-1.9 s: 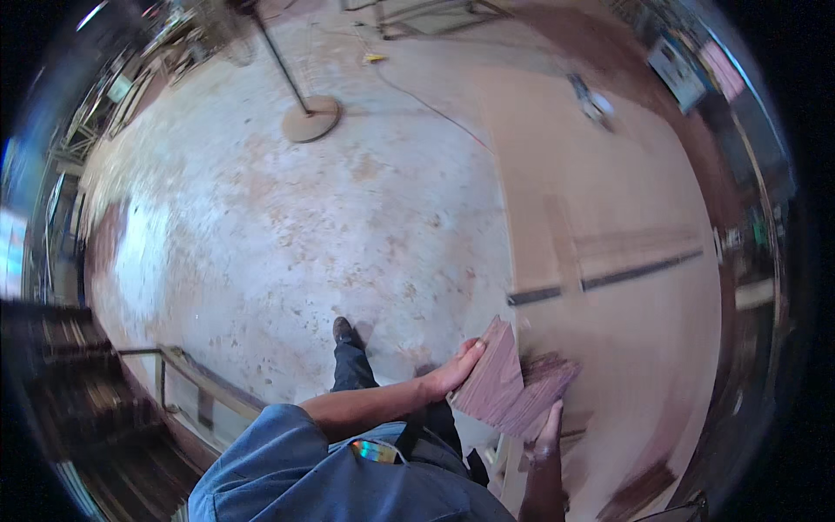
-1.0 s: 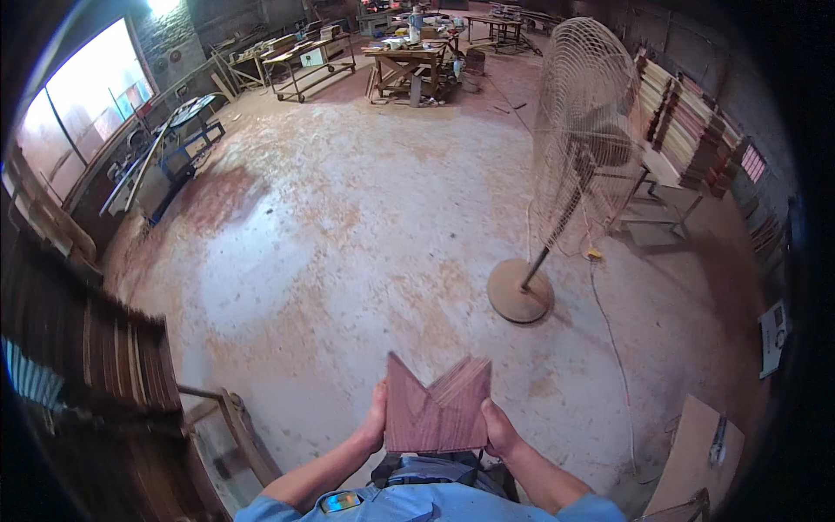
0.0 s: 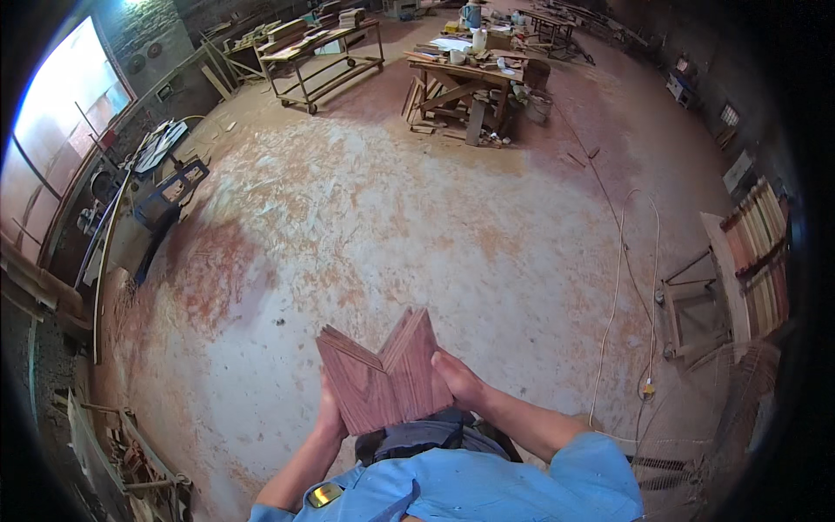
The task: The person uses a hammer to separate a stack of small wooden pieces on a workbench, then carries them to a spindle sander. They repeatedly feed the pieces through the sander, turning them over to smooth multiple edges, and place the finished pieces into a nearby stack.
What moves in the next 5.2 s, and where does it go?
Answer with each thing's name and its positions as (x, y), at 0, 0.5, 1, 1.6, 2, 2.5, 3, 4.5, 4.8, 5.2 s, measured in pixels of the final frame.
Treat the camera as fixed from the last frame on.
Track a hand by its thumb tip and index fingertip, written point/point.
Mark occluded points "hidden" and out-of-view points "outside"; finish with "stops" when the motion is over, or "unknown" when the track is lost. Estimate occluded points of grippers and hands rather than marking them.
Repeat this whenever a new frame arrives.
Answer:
stack of angled wooden pieces: (385, 377) (356, 166) (349, 81) (370, 46) (377, 30) (399, 16) (407, 10) (358, 5) (342, 9) (338, 12)
left hand: (321, 365)/(355, 355) (311, 153)/(335, 162) (324, 72)/(338, 82) (351, 40)/(358, 47) (362, 24)/(369, 29) (387, 11)/(391, 16) (394, 7)/(396, 11) (349, 3)/(352, 6) (336, 6)/(337, 10) (332, 11)/(333, 14)
right hand: (431, 355)/(414, 343) (378, 130)/(376, 140) (368, 58)/(364, 69) (381, 32)/(379, 40) (388, 19)/(386, 26) (408, 9)/(407, 15) (414, 3)/(412, 9) outside/(360, 4) (343, 1)/(343, 6) (337, 4)/(337, 9)

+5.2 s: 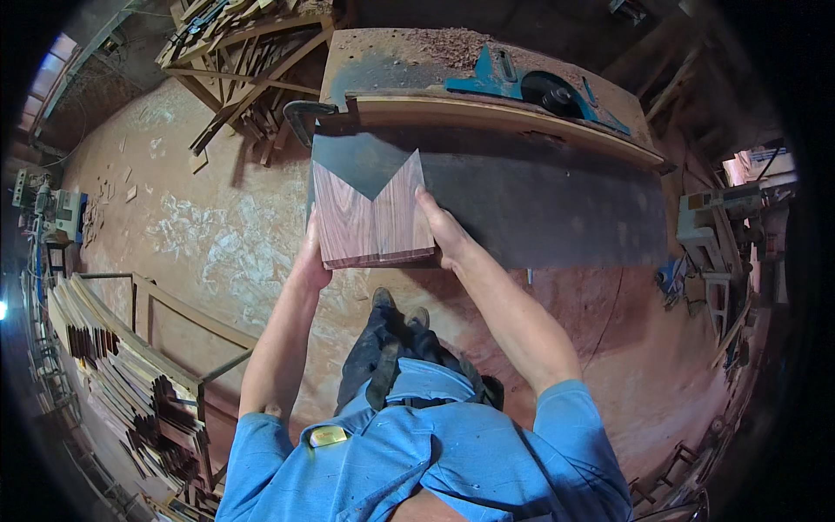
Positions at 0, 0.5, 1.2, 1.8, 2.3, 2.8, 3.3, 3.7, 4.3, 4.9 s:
stack of angled wooden pieces: (373, 222) (366, 226) (379, 197) (375, 210) stops
trapezoid wooden piece: hidden hidden hidden (533, 225) (567, 192) (577, 176) (577, 164) (565, 161) (554, 160) (546, 158)
left hand: (317, 209)/(338, 208) (303, 206)/(302, 212) (415, 174)/(388, 173) (528, 221)/(526, 221) (562, 194)/(554, 210) (572, 183)/(572, 195) (575, 167)/(577, 178) (563, 167)/(565, 176) (548, 164)/(550, 172) (539, 163)/(542, 171)
right hand: (419, 188)/(392, 204) (409, 200)/(412, 207) (394, 250)/(409, 240) (554, 241)/(560, 229) (580, 219)/(582, 196) (594, 200)/(594, 184) (591, 179)/(592, 196) (581, 178)/(584, 192) (569, 175)/(573, 190) (562, 173)/(565, 187)

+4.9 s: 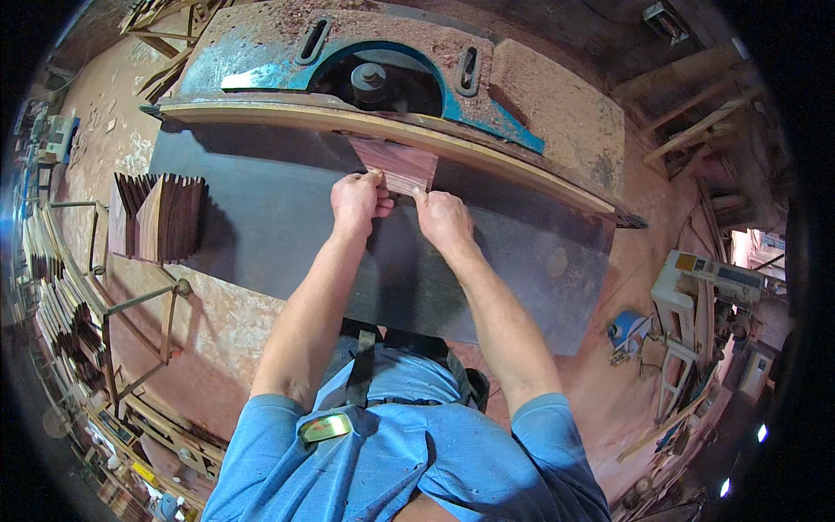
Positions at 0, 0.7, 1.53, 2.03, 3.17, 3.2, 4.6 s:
trapezoid wooden piece: (398, 166) (365, 158) (275, 180) (382, 208) (410, 173) (402, 170) (370, 162)
left hand: (379, 171)/(383, 183) (344, 165)/(349, 175) (255, 192)/(261, 202) (340, 211)/(358, 208) (384, 177)/(391, 188) (378, 175)/(385, 187) (339, 167)/(347, 176)
right hand: (416, 190)/(429, 209) (381, 182)/(394, 202) (311, 198)/(331, 188) (427, 237)/(419, 214) (432, 196)/(442, 213) (428, 195)/(439, 212) (390, 185)/(402, 204)

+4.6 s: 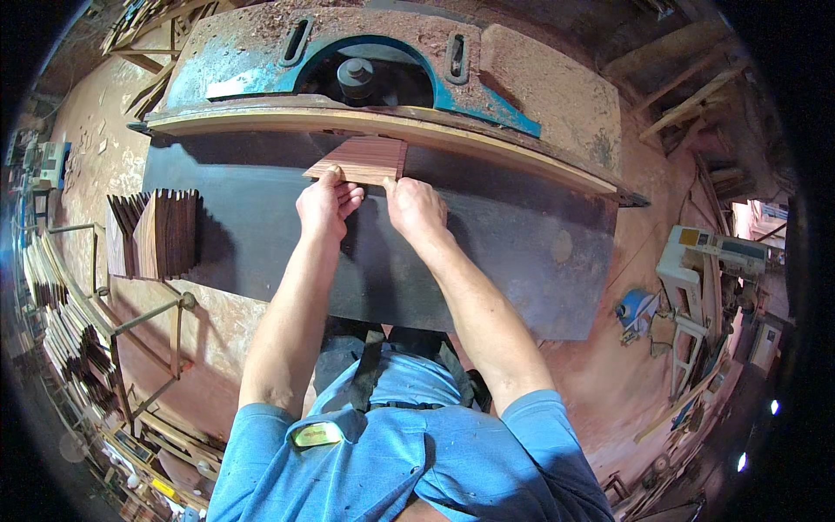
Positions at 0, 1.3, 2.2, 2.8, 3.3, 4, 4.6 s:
trapezoid wooden piece: (364, 159) (262, 188) (431, 184) (426, 166) (415, 161) (388, 158) (363, 153)
left hand: (333, 167)/(342, 176) (236, 203)/(243, 206) (402, 190)/(398, 213) (395, 175)/(397, 191) (383, 171)/(382, 184) (354, 167)/(356, 179) (327, 162)/(328, 173)
right hand: (386, 181)/(400, 199) (310, 213)/(327, 210) (443, 195)/(443, 223) (439, 176)/(436, 202) (427, 174)/(426, 200) (399, 169)/(398, 199) (369, 164)/(370, 197)

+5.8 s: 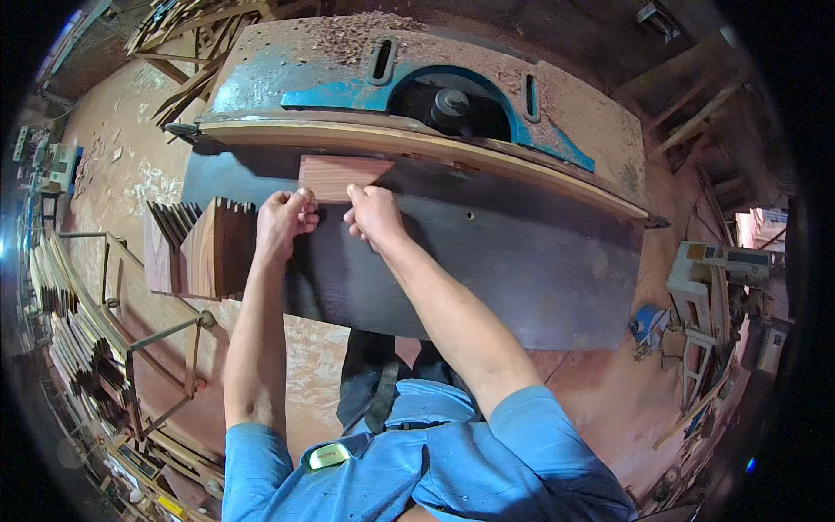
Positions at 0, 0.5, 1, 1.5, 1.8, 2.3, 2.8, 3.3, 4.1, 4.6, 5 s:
trapezoid wooden piece: (339, 177) (413, 258) (471, 210) (474, 194) (474, 195) (471, 193) (461, 192) (459, 192) (452, 189) (451, 189) (442, 187)
left hand: (306, 191)/(305, 199) (360, 269)/(351, 249) (449, 218)/(448, 225) (449, 201)/(449, 209) (449, 201)/(450, 209) (446, 200)/(447, 209) (434, 197)/(435, 204) (430, 197)/(431, 203) (423, 195)/(424, 203) (421, 193)/(422, 201) (411, 192)/(414, 200)
right hand: (351, 187)/(350, 211) (458, 226)/(431, 230) (513, 230)/(503, 241) (508, 225)/(516, 217) (509, 224)/(517, 219) (507, 223)/(516, 219) (498, 221)/(506, 219) (494, 221)/(508, 224) (489, 219)/(504, 223) (486, 218)/(501, 222) (478, 218)/(493, 220)

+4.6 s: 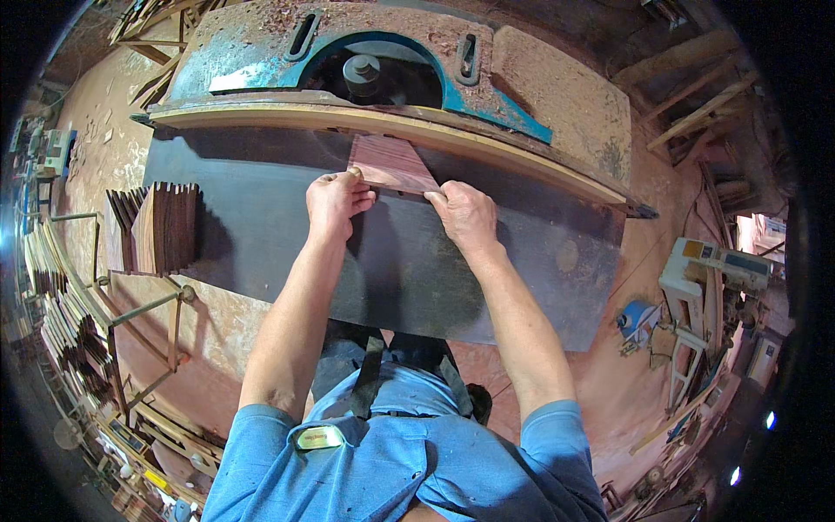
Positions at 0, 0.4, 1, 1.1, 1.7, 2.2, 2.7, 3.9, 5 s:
trapezoid wooden piece: (389, 163) (380, 161) (364, 158) (361, 158) (325, 153) (284, 259) (247, 353) (205, 436) (188, 427)
left hand: (356, 168)/(359, 177) (346, 167)/(351, 175) (331, 166)/(336, 173) (328, 167)/(332, 173) (293, 162)/(297, 167) (245, 274)/(246, 267) (229, 369)/(231, 361) (193, 451)/(200, 438) (180, 443)/(194, 442)
right hand: (428, 195)/(446, 201) (419, 195)/(438, 198) (404, 192)/(423, 195) (402, 191)/(420, 194) (364, 183)/(381, 185) (330, 284)/(335, 255) (287, 372)/(283, 353) (230, 434)/(222, 424) (204, 425)/(201, 412)

